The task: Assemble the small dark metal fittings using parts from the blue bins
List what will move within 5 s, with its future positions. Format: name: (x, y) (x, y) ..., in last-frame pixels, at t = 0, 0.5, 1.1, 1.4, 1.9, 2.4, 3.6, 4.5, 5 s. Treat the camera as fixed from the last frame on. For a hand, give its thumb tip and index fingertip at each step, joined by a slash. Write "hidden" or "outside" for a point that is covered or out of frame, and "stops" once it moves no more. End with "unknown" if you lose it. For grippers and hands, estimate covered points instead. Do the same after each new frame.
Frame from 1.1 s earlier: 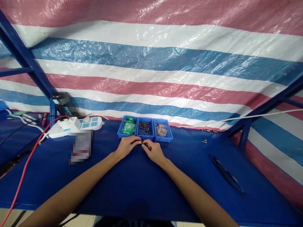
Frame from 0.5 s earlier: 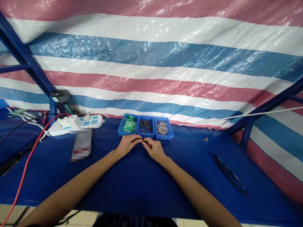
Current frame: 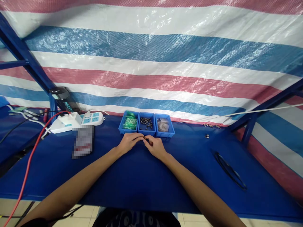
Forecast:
small dark metal fitting: (144, 137) (151, 123) hidden hidden hidden hidden hidden hidden hidden
right hand: (145, 140)/(144, 139) (152, 124)/(151, 126) (145, 140)/(144, 140) (144, 149)/(143, 149) (146, 137)/(144, 137) (146, 140)/(145, 140) (147, 136)/(145, 135) stops

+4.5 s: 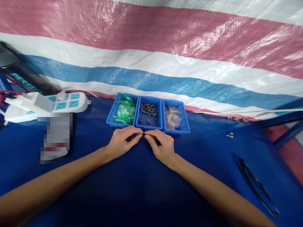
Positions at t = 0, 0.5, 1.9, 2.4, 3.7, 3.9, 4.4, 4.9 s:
right hand: (147, 136)/(145, 134) (148, 135)/(145, 133) (147, 135)/(144, 135) (147, 136)/(145, 136) (144, 142)/(144, 143) (145, 142)/(142, 139) (146, 140)/(143, 138) (147, 138)/(143, 136)

